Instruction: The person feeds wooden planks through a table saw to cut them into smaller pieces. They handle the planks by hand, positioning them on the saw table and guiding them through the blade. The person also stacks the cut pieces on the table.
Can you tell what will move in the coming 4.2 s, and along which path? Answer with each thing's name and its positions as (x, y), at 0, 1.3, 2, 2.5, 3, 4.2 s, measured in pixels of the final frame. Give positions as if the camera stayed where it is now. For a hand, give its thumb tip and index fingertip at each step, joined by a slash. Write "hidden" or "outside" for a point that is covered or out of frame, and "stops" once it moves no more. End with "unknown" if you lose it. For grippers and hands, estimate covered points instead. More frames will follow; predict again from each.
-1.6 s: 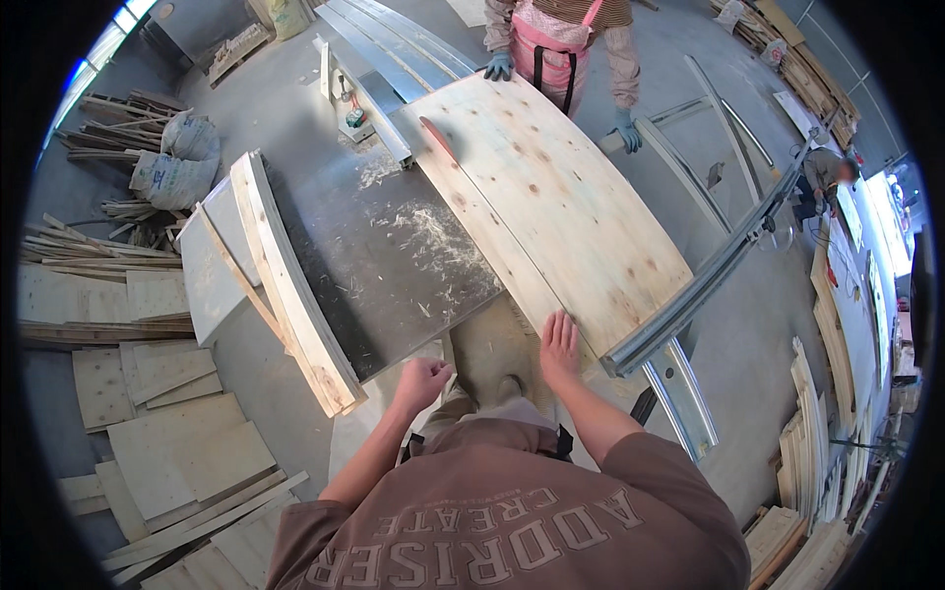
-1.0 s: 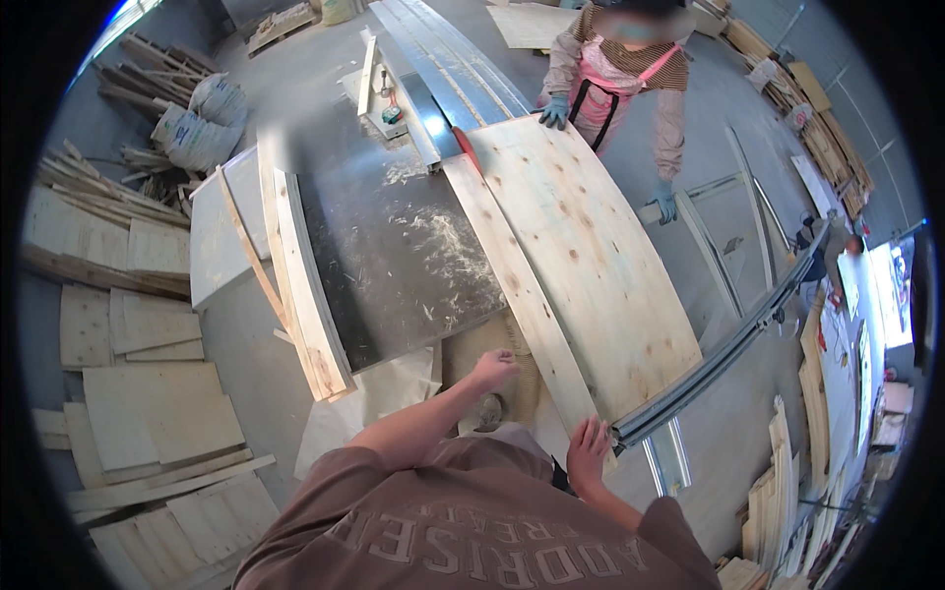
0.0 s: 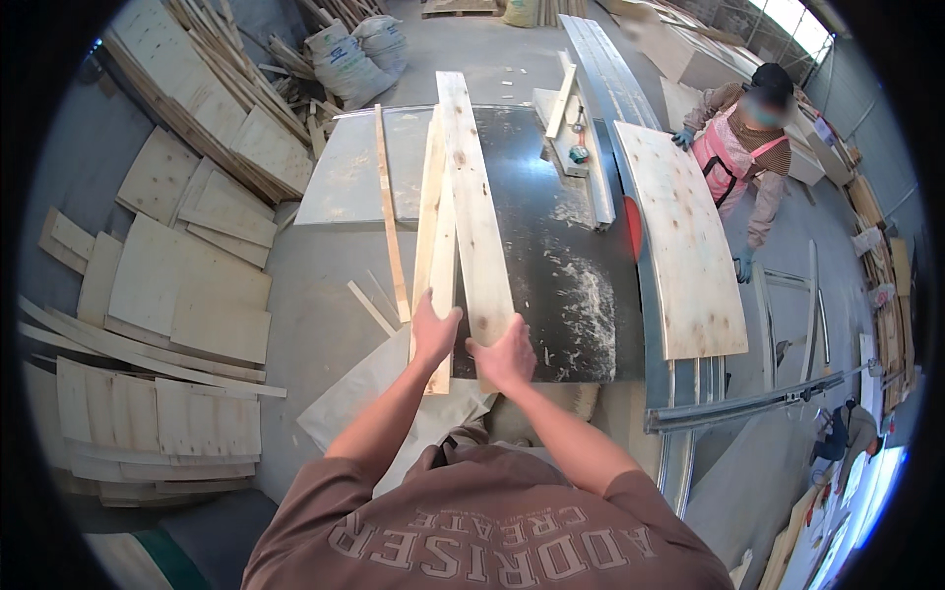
plywood strip: (477, 214) (452, 363) (475, 355) (479, 340) (477, 322) (481, 313)
left hand: (455, 310)/(429, 288) (475, 481)/(438, 462) (494, 482)/(458, 464) (494, 467)/(459, 449) (491, 452)/(455, 432) (521, 473)/(517, 464)
right hand: (471, 345)/(515, 322) (490, 525)/(478, 488) (507, 520)/(495, 491) (508, 509)/(497, 476) (503, 499)/(494, 460) (637, 455)/(661, 423)

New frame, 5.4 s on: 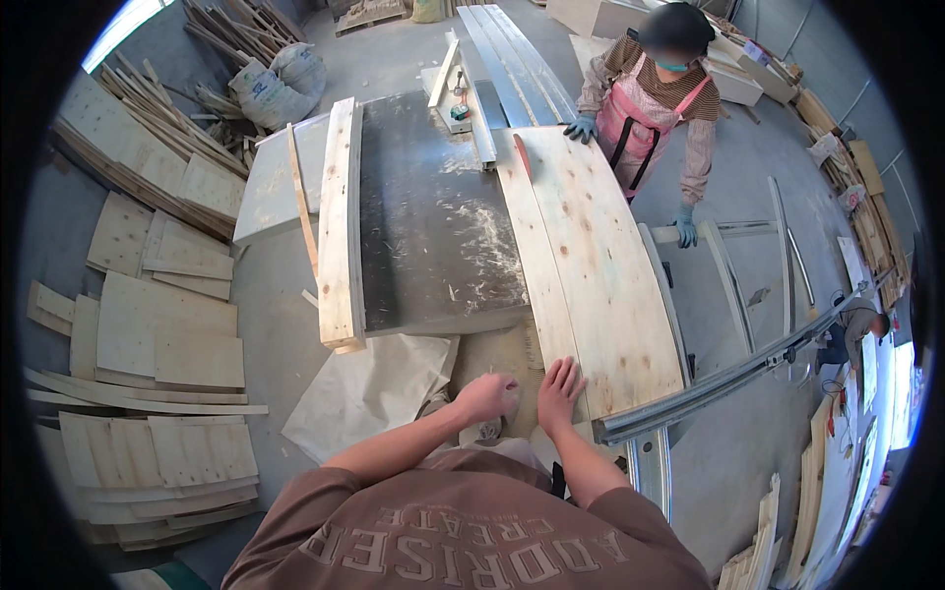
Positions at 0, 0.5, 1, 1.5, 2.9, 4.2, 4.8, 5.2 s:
plywood strip: (539, 265) (549, 298) (456, 240) (356, 198) (329, 195) (333, 201) stops
left hand: (512, 402)/(513, 386) (577, 400)/(575, 401) (508, 347)/(505, 338) (337, 301)/(323, 291) (340, 353)/(317, 292) (347, 345)/(331, 305) (353, 354)/(328, 304) (355, 344)/(328, 303)
right hand: (550, 387)/(560, 363) (574, 462)/(586, 441) (515, 425)/(552, 369) (336, 284)/(382, 250) (329, 314)/(347, 279) (343, 339)/(354, 297) (342, 337)/(354, 298) (457, 298)/(466, 281)

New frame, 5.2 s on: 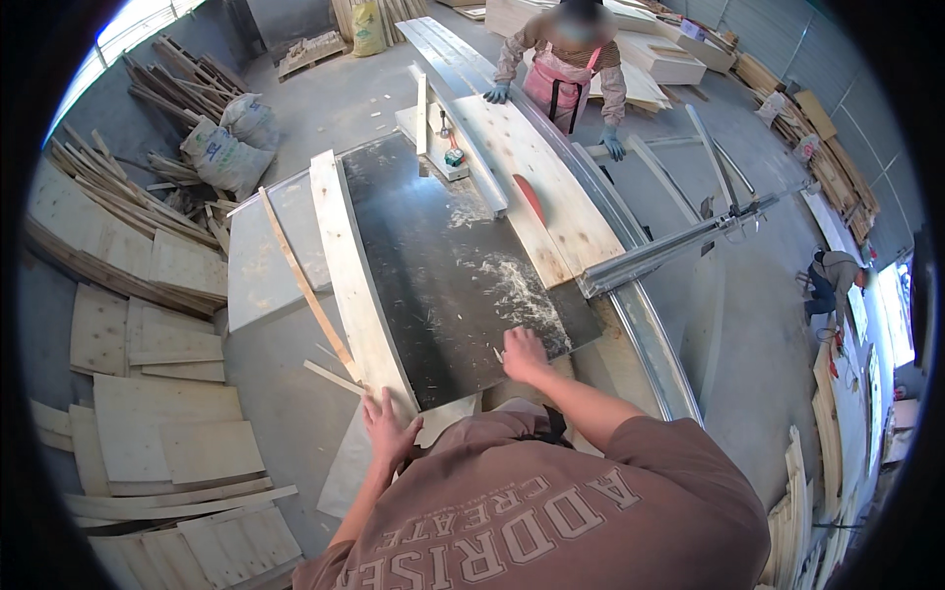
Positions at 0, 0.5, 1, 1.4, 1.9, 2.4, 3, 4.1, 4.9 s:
plywood strip: (514, 199) (536, 237) (552, 267) (570, 302) (597, 356) (463, 288) (343, 289) (350, 275) (369, 289)
left hand: (422, 423)/(381, 389) (459, 417)/(429, 392) (500, 433)/(476, 414) (553, 428)/(537, 407) (612, 420)/(610, 414) (488, 346)/(473, 330) (400, 376)/(375, 369) (410, 387)/(355, 377) (405, 382)/(355, 371)
right hand: (507, 357)/(511, 338) (557, 370)/(562, 322) (575, 374)/(586, 338) (598, 402)/(608, 380) (639, 481)/(649, 463) (538, 438)/(560, 377) (404, 388)/(411, 352) (510, 399)/(521, 401) (553, 411)/(561, 412)

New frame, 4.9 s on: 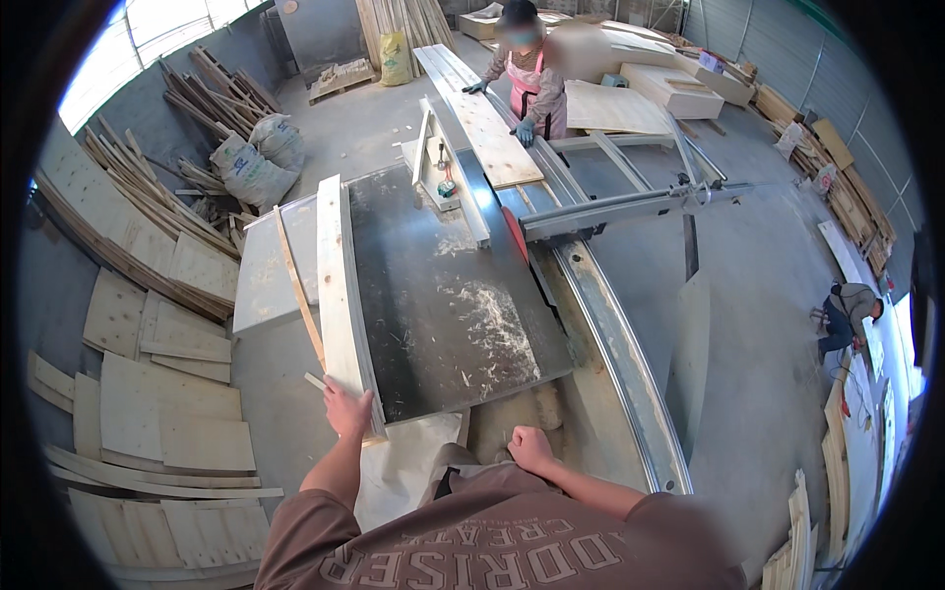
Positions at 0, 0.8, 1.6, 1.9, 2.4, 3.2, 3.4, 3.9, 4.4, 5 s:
plywood strip: hidden hidden hidden hidden hidden (518, 278) (523, 291) (537, 320) (544, 345) (519, 352)
left hand: (369, 396)/(324, 379) (370, 396)/(323, 379) (368, 396)/(321, 377) (368, 396)/(322, 378) (366, 393)/(323, 373) (452, 443)/(438, 420) (451, 450)/(439, 429) (475, 450)/(467, 431) (537, 438)/(529, 424) (564, 445)/(569, 434)
right hand: (511, 443)/(519, 445) (511, 445)/(520, 447) (512, 442)/(523, 447) (512, 443)/(522, 447) (525, 419)/(529, 414) (542, 383)/(543, 357) (544, 384)/(548, 356) (560, 410)/(570, 388) (581, 467)/(592, 445) (612, 530)/(643, 486)

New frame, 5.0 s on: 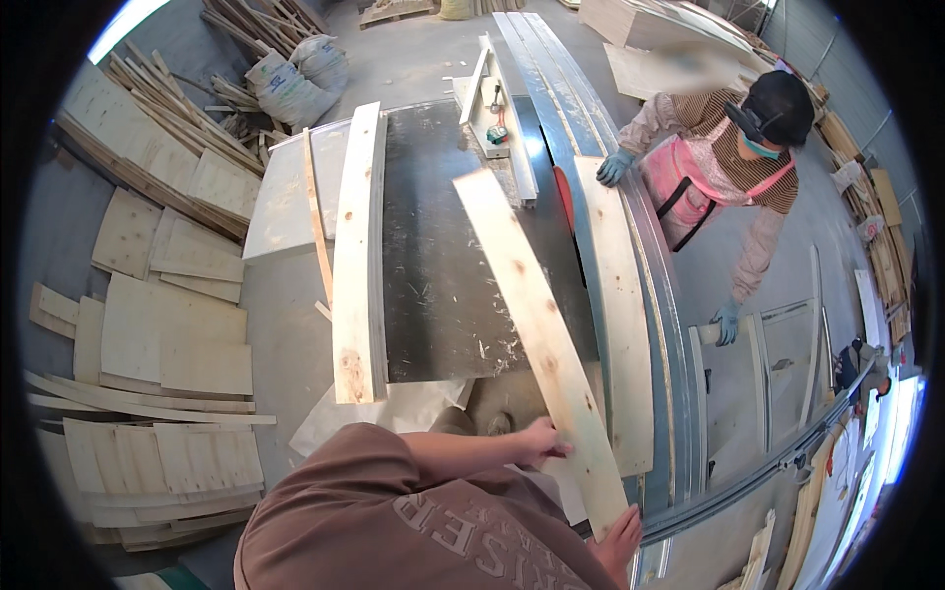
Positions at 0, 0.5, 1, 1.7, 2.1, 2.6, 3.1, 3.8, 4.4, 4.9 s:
plywood strip: (543, 332) (384, 228) (341, 224) (343, 231) (348, 242) (346, 265) stops
left hand: (567, 441)/(575, 429) (365, 314)/(342, 300) (362, 342)/(346, 331) (371, 358)/(324, 329) (373, 367)/(328, 337) (375, 372)/(332, 345) (375, 371)/(332, 347) (370, 373)/(328, 347) stops
right hand: (590, 535)/(631, 502) (391, 347)/(443, 304) (369, 375)/(378, 348) (405, 366)/(405, 371) (458, 386)/(456, 385) (495, 418)/(489, 415) (519, 443)/(511, 442) (512, 451)/(507, 455) (505, 453)/(515, 454) (502, 448)/(509, 456)

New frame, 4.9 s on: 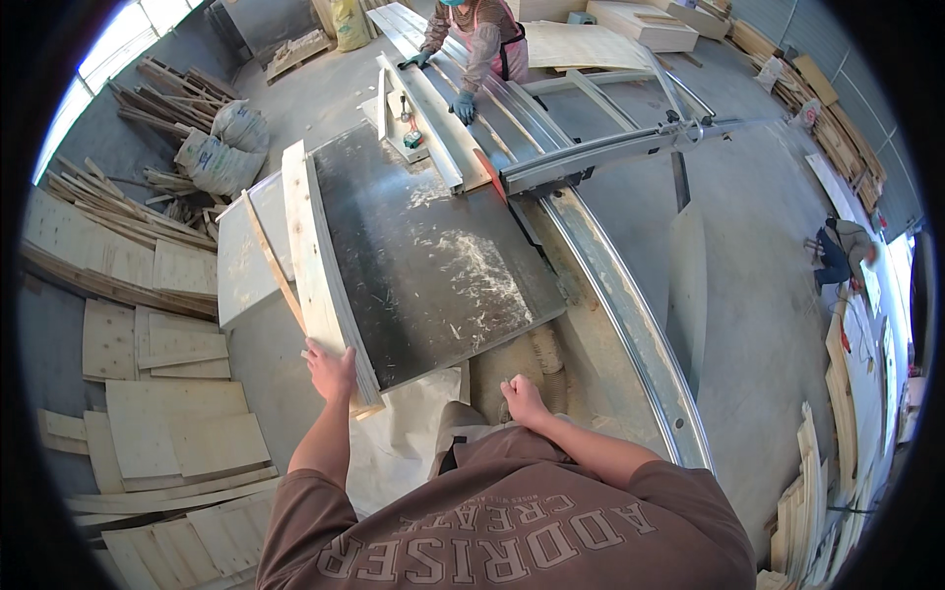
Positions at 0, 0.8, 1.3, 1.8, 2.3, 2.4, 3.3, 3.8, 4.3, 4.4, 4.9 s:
plywood board: (449, 130) (449, 130) (449, 130) (449, 130) (503, 188) (509, 188) (517, 168) (528, 170) (538, 166) (537, 172) (521, 177)
left hand: (351, 353)/(306, 341) (349, 352)/(304, 340) (346, 351)/(302, 340) (345, 352)/(300, 340) (342, 351)/(297, 339) (342, 350)/(298, 338) (338, 347)/(295, 334) (336, 335)/(294, 322) (338, 325)/(294, 311) (337, 323)/(294, 312) (341, 318)/(307, 316)
right hand: (501, 383)/(511, 391) (494, 383)/(508, 391) (495, 380)/(509, 391) (510, 352)/(519, 366) (534, 307)/(542, 323) (535, 302)/(544, 320) (546, 320)/(547, 334) (563, 359)/(564, 367) (575, 376)/(575, 384) (577, 380)/(577, 389) (587, 386)/(587, 400)

